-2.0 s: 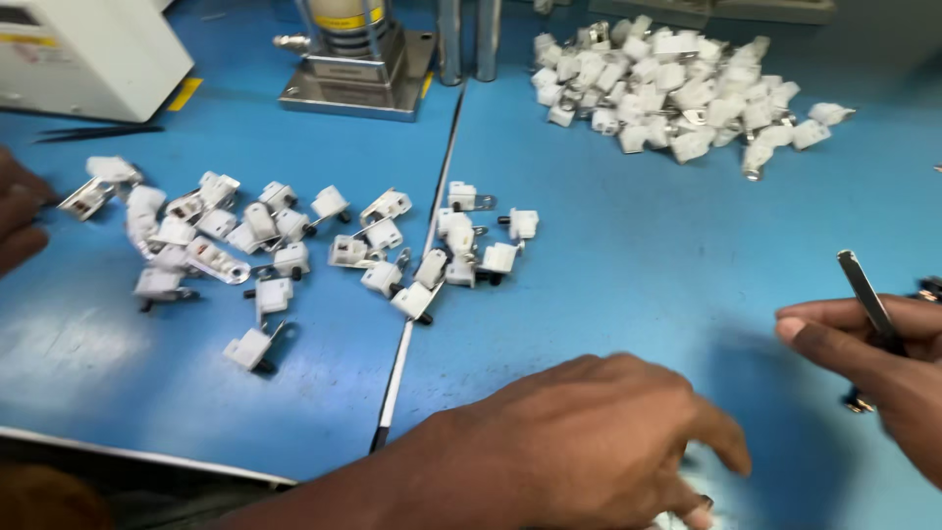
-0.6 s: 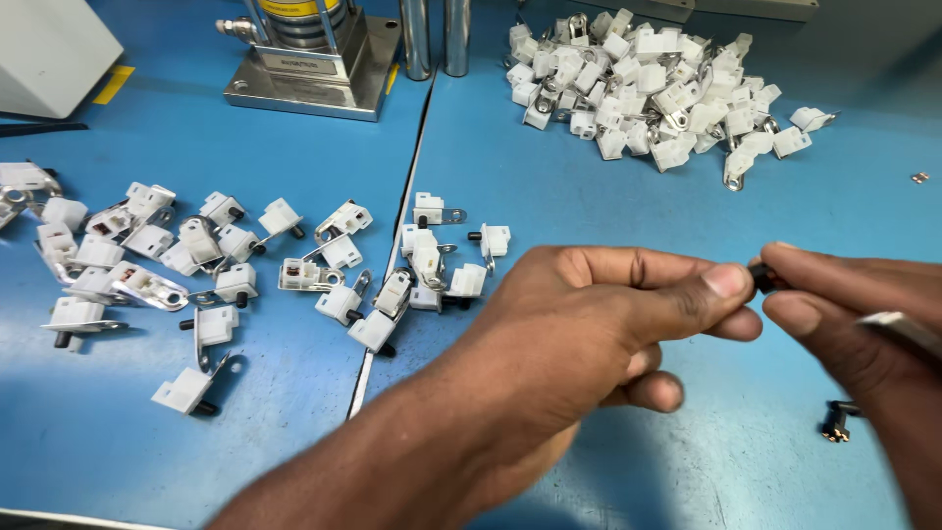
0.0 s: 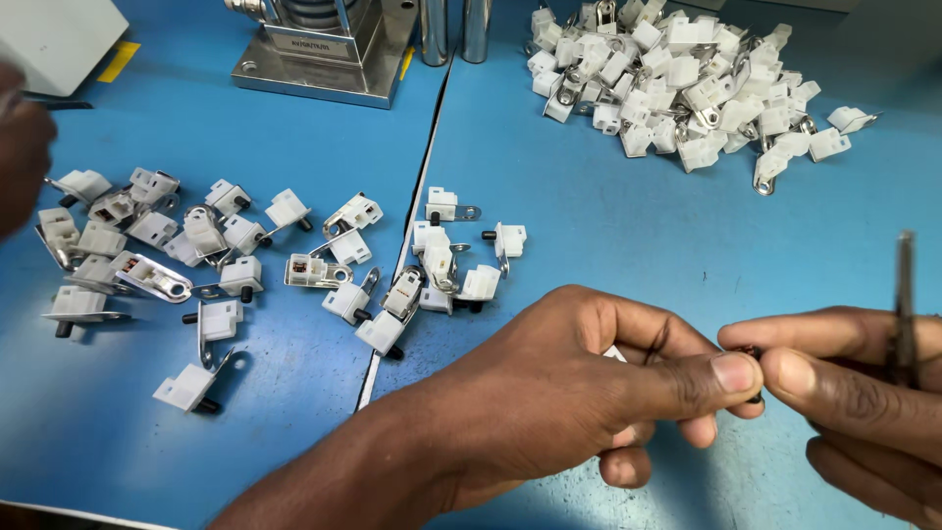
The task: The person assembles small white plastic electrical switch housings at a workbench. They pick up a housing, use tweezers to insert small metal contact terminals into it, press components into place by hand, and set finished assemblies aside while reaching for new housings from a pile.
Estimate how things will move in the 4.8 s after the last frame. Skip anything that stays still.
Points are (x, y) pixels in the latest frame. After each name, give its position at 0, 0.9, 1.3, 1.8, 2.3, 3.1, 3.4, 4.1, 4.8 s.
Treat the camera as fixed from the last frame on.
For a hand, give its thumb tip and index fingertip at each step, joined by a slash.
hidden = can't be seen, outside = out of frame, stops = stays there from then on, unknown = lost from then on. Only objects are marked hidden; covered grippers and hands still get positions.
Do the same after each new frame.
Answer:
black tweezers: (904, 312) (900, 312) (841, 269) (809, 269) (808, 162) (872, 432) (875, 410) (895, 288) (884, 360)
white switch housing: (614, 356) (673, 345) (686, 344) (695, 342) (483, 281) hidden hidden hidden hidden
white switch housing: hidden hidden hidden hidden (771, 161) (687, 442) (758, 429) (767, 398) (550, 328)
black plunger with copper contact: (752, 368) (703, 318) (691, 341) (710, 337) hidden hidden hidden hidden hidden
black plunger with copper contact: hidden hidden hidden hidden hidden (814, 423) (859, 323) (770, 381) hidden
left hand: (754, 371)/(732, 423) (713, 403)/(682, 370) (721, 399)/(670, 356) (743, 393)/(697, 375) (505, 315)/(485, 314) (743, 498)/(689, 486) (824, 497)/(761, 442) (800, 471)/(745, 449) (612, 351)/(559, 358)
right hand: (788, 363)/(768, 366) (728, 349)/(752, 321) (760, 320)/(755, 295) (892, 131)/(739, 181) (760, 180)/(787, 190) (826, 445)/(814, 411) (886, 346)/(854, 337) outside/(886, 147) (784, 156)/(773, 151)

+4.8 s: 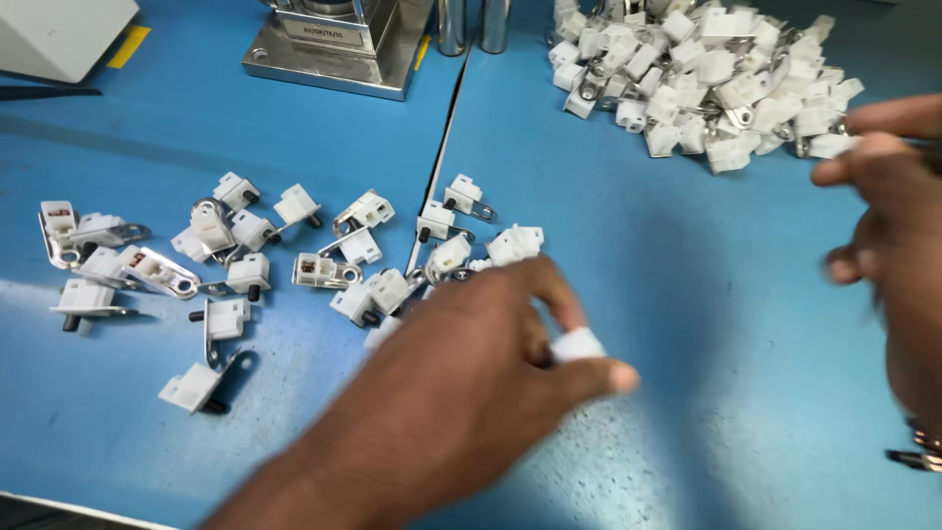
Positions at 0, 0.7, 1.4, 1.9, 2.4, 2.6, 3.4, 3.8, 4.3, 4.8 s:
black tweezers: outside (938, 428) outside (816, 335) (938, 351) (905, 330) (692, 119) (781, 373) outside (844, 320)
white switch housing: (577, 347) (465, 321) stops
white switch housing: hidden (649, 431) (742, 464) (692, 400) (771, 411) (771, 401) (444, 227) (388, 158) stops
white switch housing: hidden hidden hidden hidden hidden hidden (667, 139) (613, 379) (634, 503) (594, 412)
black plunger with copper contact: hidden hidden (763, 414) (777, 411) (806, 404) (807, 397) hidden hidden hidden hidden
bunch of black plungers: hidden hidden hidden hidden hidden hidden hidden hidden outside (827, 382)
left hand: (645, 376)/(584, 378) (729, 454)/(683, 475) (773, 517)/(738, 455) (765, 465)/(746, 411) (853, 479)/(792, 428) (830, 472)/(774, 436) (480, 255)/(431, 224) (696, 397)/(658, 417) (714, 505)/(681, 500) (644, 438)/(610, 438)
right hand: (851, 158)/(835, 151) (807, 439)/(814, 403) (807, 452)/(835, 419) (754, 355)/(753, 380) outside outside (683, 147)/(705, 131) (738, 415)/(726, 384) outside (906, 375)/(820, 335)

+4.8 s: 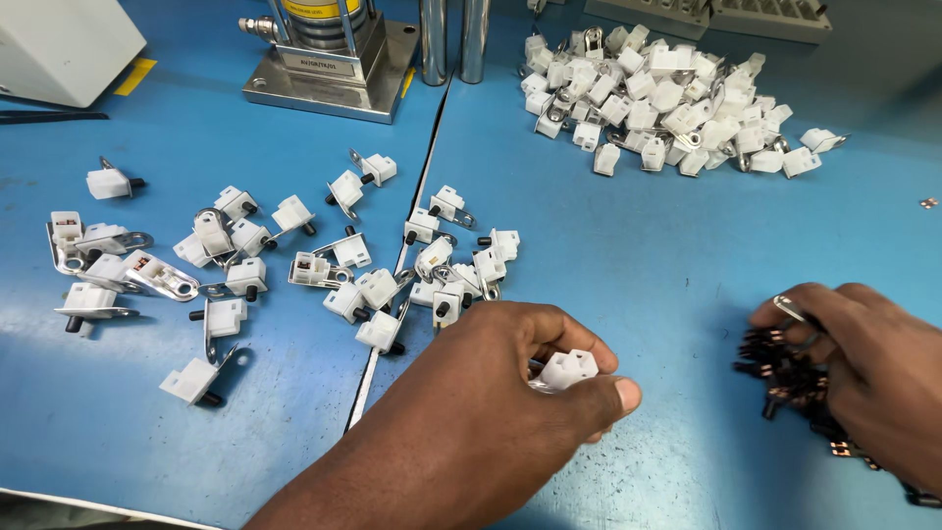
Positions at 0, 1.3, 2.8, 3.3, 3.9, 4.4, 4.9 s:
black tweezers: (798, 314) (887, 345) (878, 403) (882, 382) (891, 344) (719, 350) (772, 324)
white switch housing: (567, 370) outside (372, 391) (371, 382) (370, 371) hidden hidden
white switch housing: hidden hidden hidden hidden (621, 469) (451, 441) (602, 468)
black plunger with copper contact: hidden (796, 484) (796, 484) (789, 488) (692, 366) (409, 459) (598, 501)
bunch of black plungers: (787, 371) (757, 389) stops
left hand: (614, 401)/(588, 413) outside/(784, 484) (431, 411)/(426, 364) (644, 157)/(580, 100) (683, 524)/(625, 456) (534, 491)/(517, 423) (676, 521)/(621, 444)
right hand: (854, 360)/(780, 330) (752, 388)/(768, 399) (818, 434)/(824, 435) (756, 492)/(780, 461) (757, 381)/(742, 367) (654, 392)/(663, 345) (842, 109)/(678, 189)

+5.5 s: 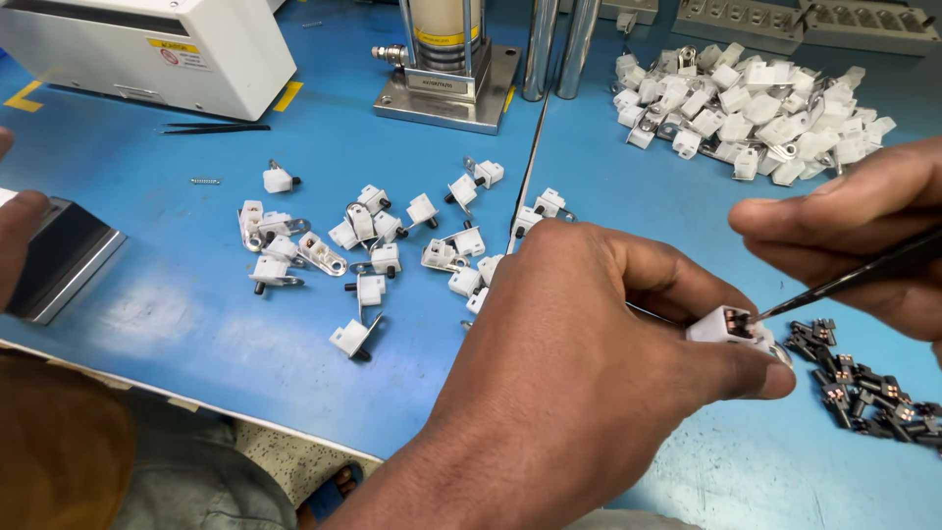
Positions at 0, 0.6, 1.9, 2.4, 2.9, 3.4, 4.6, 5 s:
black tweezers: (861, 275) (814, 235) (847, 325) (831, 322) (881, 351) outside (686, 142) (783, 268)
white switch housing: (729, 328) (621, 344) (495, 334) (495, 334) hidden hidden hidden hidden
white switch housing: hidden hidden (718, 406) (687, 414) (720, 332) (726, 335) (560, 314) hidden
white switch housing: hidden hidden (629, 170) (629, 170) (629, 170) (629, 170) (629, 170) (657, 258)
black plunger with copper contact: hidden hidden (796, 337) (785, 339) (798, 261) (729, 328) hidden hidden
left hand: (774, 391)/(720, 355) (659, 383)/(637, 375) (760, 465)/(708, 420) (731, 477)/(688, 430) (761, 375)/(706, 359) (778, 380)/(721, 349) (596, 343)/(572, 306) (700, 232)/(691, 241)
right hand: (903, 236)/(820, 239) (822, 152)/(788, 157) (809, 364)/(824, 346) (783, 355)/(791, 333) (841, 275)/(820, 293) (867, 253)/(850, 235) (658, 189)/(673, 160) (739, 293)/(734, 280)

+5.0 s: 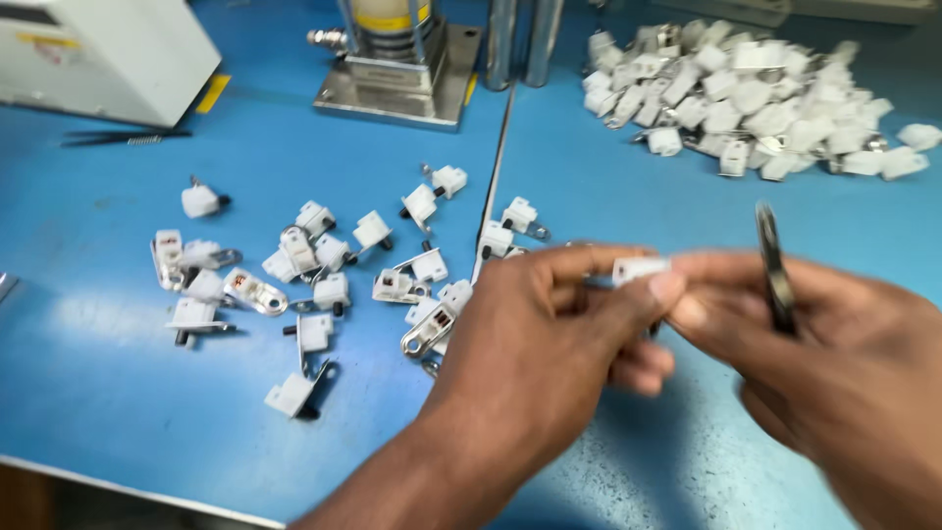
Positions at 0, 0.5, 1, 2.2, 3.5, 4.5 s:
black tweezers: (776, 275) (860, 294) hidden outside (887, 429) (886, 397)
white switch housing: (640, 272) (697, 365) (755, 339) (852, 470) (558, 382) hidden
black plunger with copper contact: hidden hidden (848, 237) (912, 483) hidden hidden
left hand: (692, 265)/(679, 262) (759, 417)/(704, 386) (834, 398)/(771, 349) outside/(861, 487) (550, 412)/(545, 374) (746, 194)/(713, 179)
right hand: (729, 304)/(722, 286) (810, 332)/(817, 313) (870, 276)/(858, 253) outside/(918, 252) (859, 350)/(831, 333) (875, 374)/(858, 340)

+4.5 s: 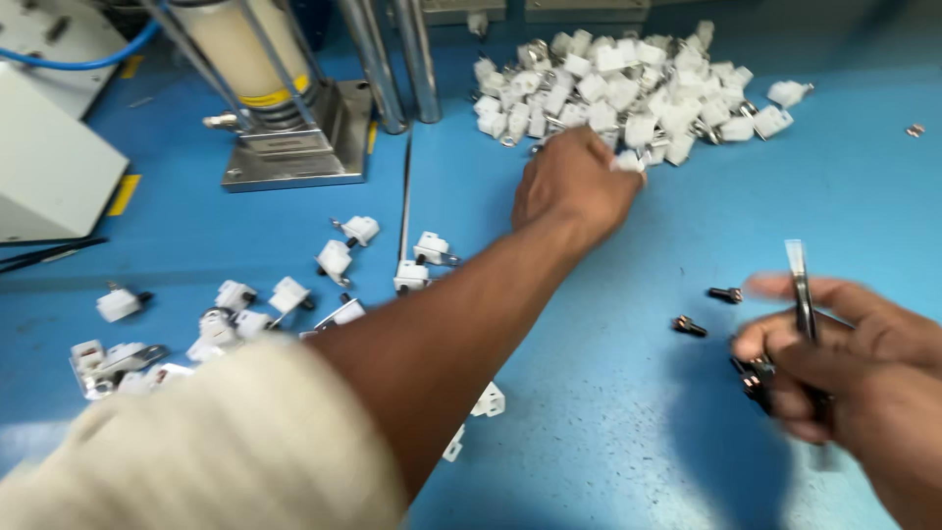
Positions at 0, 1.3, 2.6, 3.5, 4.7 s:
black tweezers: (808, 339) (851, 178) (715, 230) (735, 243) (797, 209)
white switch housing: (629, 162) (645, 408) (600, 333) (594, 332) (472, 408)
black plunger with copper contact: (689, 325) (657, 351) (621, 298) hidden hidden
left hand: (637, 180)/(608, 172) (673, 422)/(639, 372) (622, 353)/(597, 317) (601, 359)/(597, 330) (500, 423)/(491, 396)
right hand: (792, 320)/(774, 291) (795, 232)/(770, 229) (743, 163)/(717, 207) (699, 215)/(666, 246) (742, 242)/(748, 237)

